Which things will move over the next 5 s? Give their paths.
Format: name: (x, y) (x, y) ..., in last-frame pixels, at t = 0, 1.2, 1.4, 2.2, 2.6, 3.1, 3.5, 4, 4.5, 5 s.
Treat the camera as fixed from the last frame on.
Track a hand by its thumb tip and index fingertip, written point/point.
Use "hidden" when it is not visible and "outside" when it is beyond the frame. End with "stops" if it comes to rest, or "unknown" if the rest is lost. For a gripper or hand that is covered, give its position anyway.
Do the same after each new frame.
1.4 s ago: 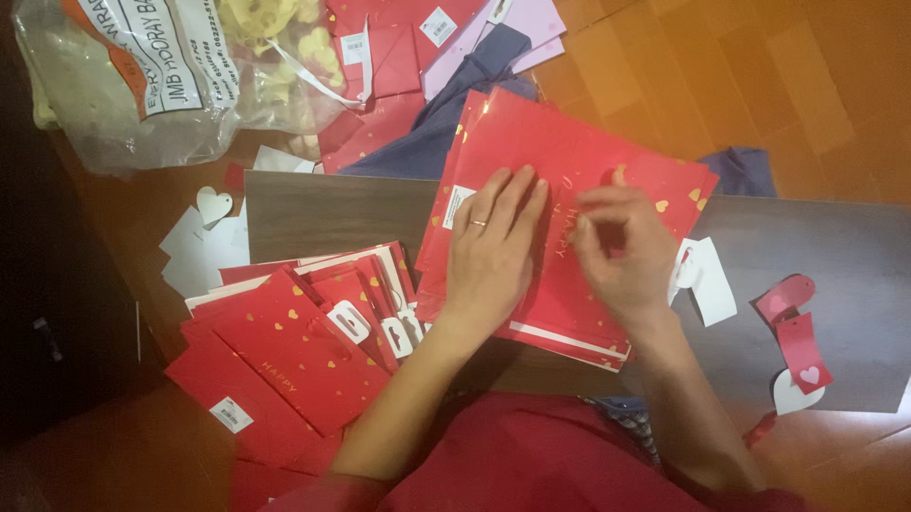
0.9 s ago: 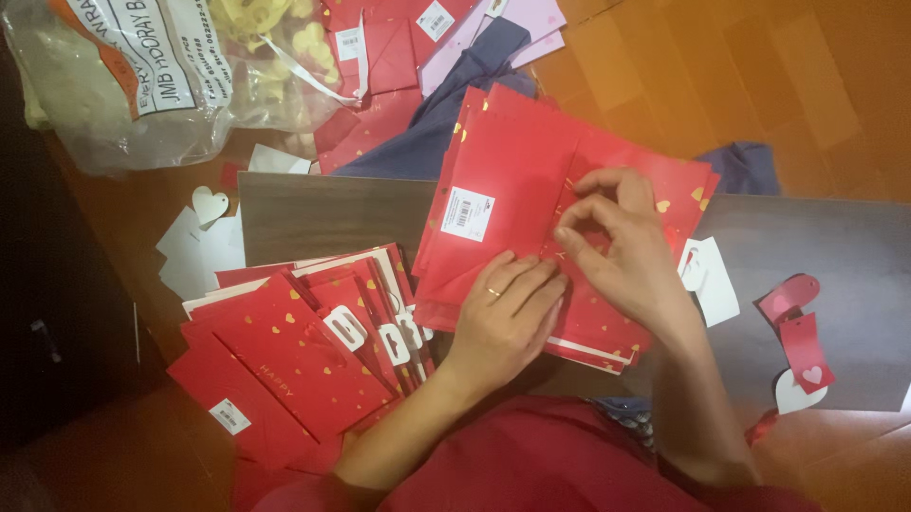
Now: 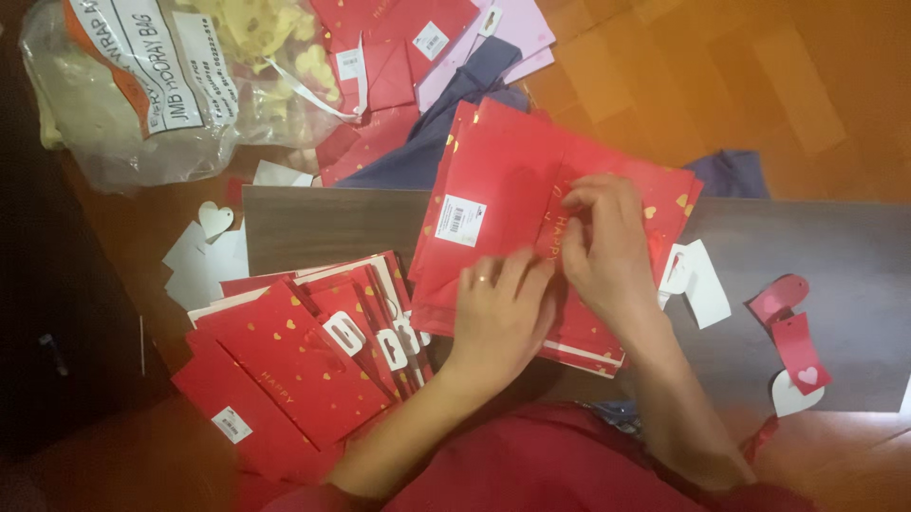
red gift bag with gold hearts: (549, 245) (540, 313) (537, 359) stops
red gift bag with gold hearts: hidden (563, 217) (563, 217) (560, 236) (553, 232) (550, 230) stops
left hand: (547, 297)/(548, 265) (480, 252)/(484, 214) (477, 253)/(492, 210) (528, 264)/(517, 201) (513, 247)/(511, 224) (484, 246)/(478, 197) (491, 245)/(490, 213) (497, 246)/(497, 217) stops
right hand: (577, 223)/(574, 202) (536, 263)/(547, 215) (534, 286)/(548, 277) (544, 292)/(551, 283) (557, 244)/(559, 224) (532, 226)/(524, 213) (522, 230)/(513, 217) (517, 214)/(508, 198) (528, 228)/(520, 214) (528, 238)/(521, 225)

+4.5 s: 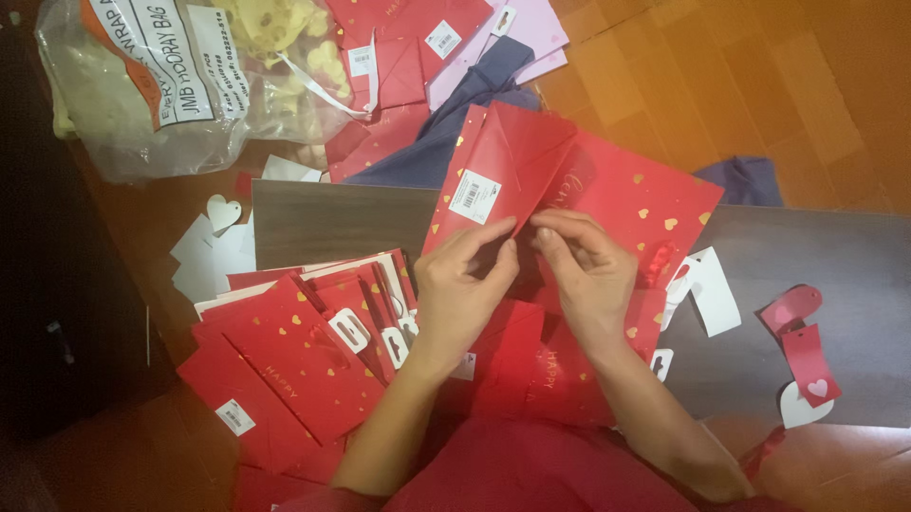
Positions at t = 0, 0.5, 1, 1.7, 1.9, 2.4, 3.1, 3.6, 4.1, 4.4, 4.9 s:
left hand: (511, 245)/(511, 217) (512, 246)/(512, 221) (513, 247)/(513, 223) (507, 243)/(503, 198) (512, 245)/(501, 202) (513, 245)/(501, 207) (515, 247)/(485, 203) (517, 246)/(490, 203) (521, 247)/(489, 200) (526, 250)/(508, 214) (563, 274)/(548, 223)
right hand: (544, 228)/(536, 213) (543, 237)/(536, 223) (543, 236)/(535, 222) (520, 209)/(525, 184) (519, 211)/(526, 191) (528, 221)/(529, 216) (538, 227)/(542, 218) (539, 230)/(541, 232) (544, 227)/(545, 222) (557, 231)/(552, 230) (564, 235)/(580, 235)

